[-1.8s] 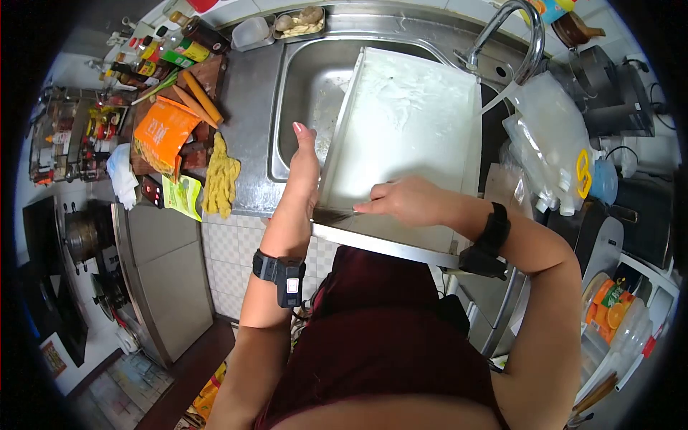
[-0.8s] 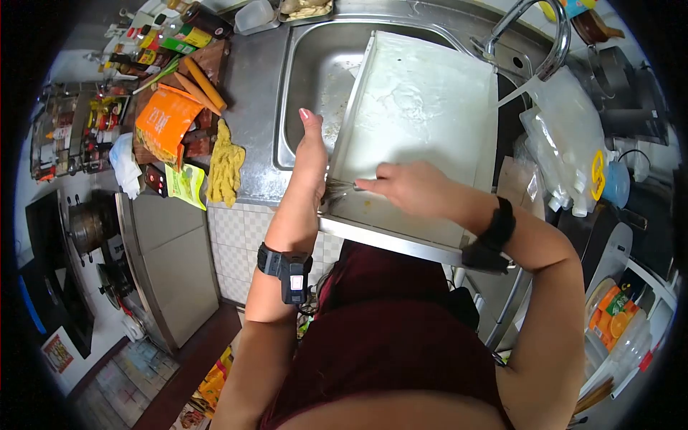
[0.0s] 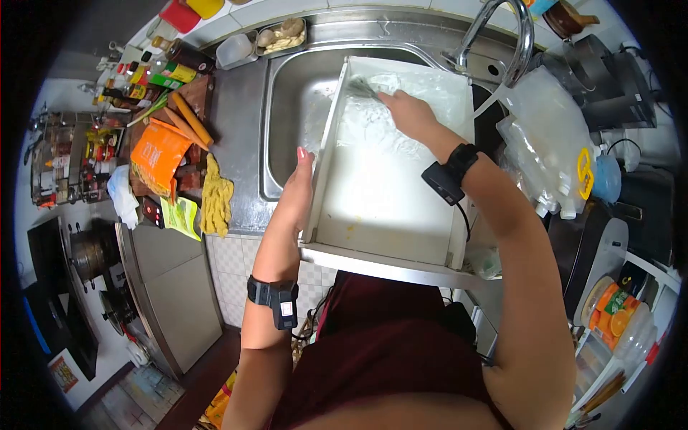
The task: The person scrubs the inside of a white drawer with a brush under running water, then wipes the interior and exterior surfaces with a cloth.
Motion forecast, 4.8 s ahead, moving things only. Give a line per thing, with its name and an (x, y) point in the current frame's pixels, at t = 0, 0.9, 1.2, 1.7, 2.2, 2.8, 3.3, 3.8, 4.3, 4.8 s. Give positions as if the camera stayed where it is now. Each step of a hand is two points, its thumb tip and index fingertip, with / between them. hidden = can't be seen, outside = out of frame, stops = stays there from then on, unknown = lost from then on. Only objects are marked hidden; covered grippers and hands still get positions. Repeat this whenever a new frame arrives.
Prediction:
metal wire brush: (371, 92) (460, 153) (461, 201) (432, 101) (385, 187) (439, 165) (421, 119) (416, 88) (420, 51) (384, 90)
left hand: (297, 149)/(308, 158) (318, 153)/(329, 163) (321, 156)/(332, 165) (324, 153)/(330, 162) (320, 142)/(325, 155) (322, 143)/(325, 153) (316, 147)/(330, 155) (294, 169)/(311, 163) (301, 165)/(314, 159) (325, 147)/(341, 145)
right hand: (399, 110)/(381, 94) (476, 164)/(472, 161) (487, 203)/(471, 195) (445, 117)/(443, 108) (419, 179)/(396, 185) (457, 137)/(444, 146) (443, 135)/(436, 118) (425, 111)/(436, 106) (420, 64)/(435, 59) (391, 107)/(406, 107)

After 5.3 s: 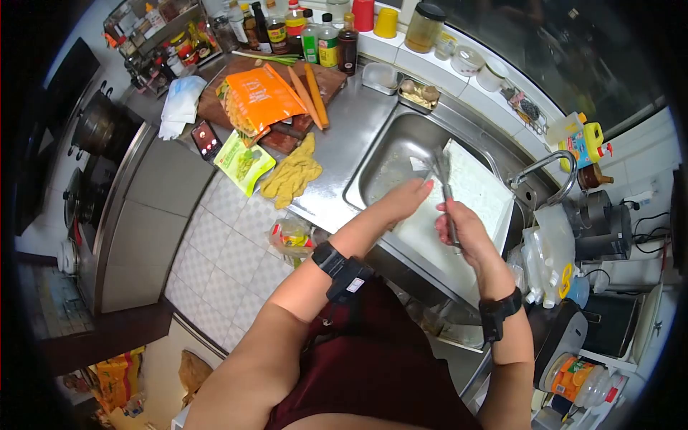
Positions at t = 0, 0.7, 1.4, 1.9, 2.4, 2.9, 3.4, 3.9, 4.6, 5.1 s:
metal wire brush: (446, 191) (457, 249) (507, 289) (514, 320) (388, 245) (333, 155) (331, 160) stops
yellow cloth: (291, 174) (291, 174) (291, 174) (291, 174) (291, 174) (295, 170) (301, 226) (370, 259) (414, 254) (400, 262)
left hand: (431, 185)/(427, 185) (355, 191)/(355, 189) (386, 200)/(386, 197) (373, 202)/(374, 198) (358, 197)/(358, 192) (310, 195)/(297, 178) (308, 210)/(312, 209) (351, 233)/(356, 240) (384, 234)/(375, 219) (373, 235)/(372, 231)
right hand: (450, 198)/(438, 210) (460, 281)/(454, 279) (513, 316)/(504, 319) (516, 340)/(508, 345) (397, 280)/(385, 283) (317, 190)/(336, 182) (311, 186)/(290, 200) (374, 248)/(381, 238) (433, 282)/(435, 267) (411, 286)/(409, 275)

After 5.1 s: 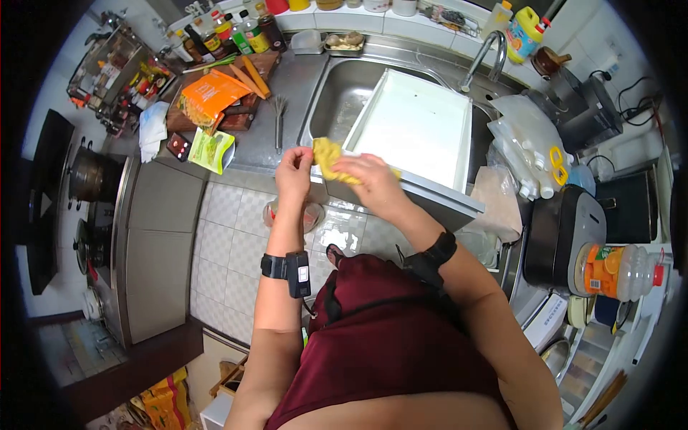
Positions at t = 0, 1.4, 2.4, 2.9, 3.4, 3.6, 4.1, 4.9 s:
white drawer with gray front: (409, 138) (411, 134) (419, 136) stops
yellow cloth: (333, 161) (333, 149) (367, 157) (486, 204) (483, 231) (468, 220) (417, 205) (459, 228)
left hand: (311, 153)/(310, 151) (322, 144)/(321, 141) stops
right hand: (348, 179)/(339, 166) (338, 164)/(326, 149) (375, 172)/(366, 161) (488, 215)/(485, 200) (484, 244)/(486, 227) (467, 238)/(468, 220) (422, 217)/(417, 200) (461, 238)/(460, 218)

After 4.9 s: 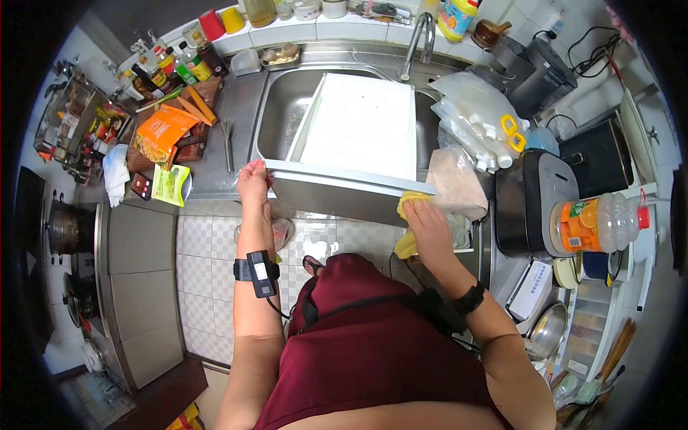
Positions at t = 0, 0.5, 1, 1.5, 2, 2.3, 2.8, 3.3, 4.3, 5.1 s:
yellow cloth: (410, 215) (318, 190) (264, 175) (297, 187) (273, 179) (283, 183) (286, 182) (330, 208) (288, 202) (272, 181)
left hand: (261, 160)/(262, 159) (259, 161)/(264, 162) (238, 156)/(257, 163) (239, 157)/(259, 162) (248, 164)/(264, 166) (248, 170)/(269, 171) (240, 169)/(265, 168) (245, 180)/(260, 178) (284, 202)/(273, 191) (277, 185)/(263, 183)
right hand: (415, 224)/(409, 204) (327, 204)/(319, 187) (268, 194)/(260, 180) (305, 203)/(294, 185) (279, 194)/(274, 178) (283, 197)/(278, 179) (294, 196)/(286, 180) (336, 198)/(326, 181) (292, 189)/(286, 177) (274, 172)/(270, 156)

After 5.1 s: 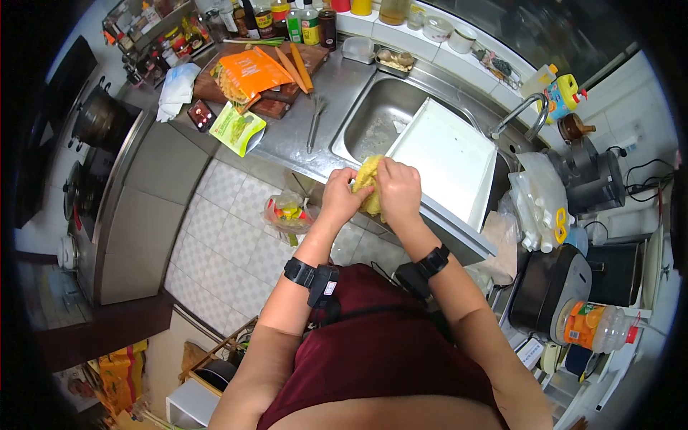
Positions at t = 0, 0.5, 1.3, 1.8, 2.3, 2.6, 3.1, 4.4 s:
yellow cloth: (369, 183) (380, 187) (386, 189) (401, 192) (398, 201) (389, 195) (387, 197) (355, 183)
left hand: (369, 188)/(356, 179) (371, 190)/(357, 183) (366, 175)/(361, 162) (396, 201)/(400, 191) (386, 211)/(386, 202) (383, 207)/(382, 198) (385, 210)/(383, 196) (354, 196)/(349, 193)
right hand: (377, 177)/(382, 160) (403, 190)/(399, 178) (409, 197)/(408, 179) (418, 201)/(414, 187) (407, 191)/(409, 186) (400, 186)/(401, 180) (397, 184)/(396, 178) (368, 202)/(365, 182)

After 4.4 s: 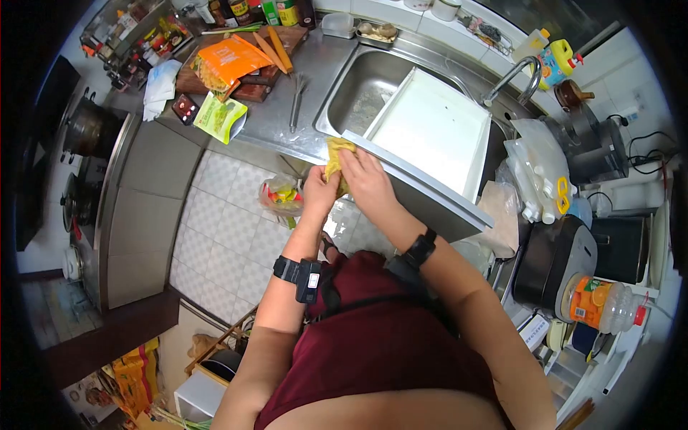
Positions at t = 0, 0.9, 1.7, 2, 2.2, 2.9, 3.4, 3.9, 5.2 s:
yellow cloth: (337, 158) (450, 227) (371, 179) (357, 176) (346, 178) (354, 186) (356, 190) (348, 183) (356, 190)
left hand: (338, 172)/(333, 170) (436, 241)/(434, 235) (389, 190)/(376, 173) (387, 170)/(359, 160) (373, 173)/(349, 166) (380, 184)/(360, 171) (384, 188)/(366, 175) (379, 181)/(359, 168) (379, 189)/(362, 177)
right hand: (350, 177)/(345, 156) (473, 248)/(473, 228) (408, 198)/(399, 179) (385, 168)/(387, 146) (368, 155)/(369, 138) (363, 156)/(367, 139) (363, 157)/(367, 139) (362, 157)/(365, 140) (370, 159)/(369, 143)

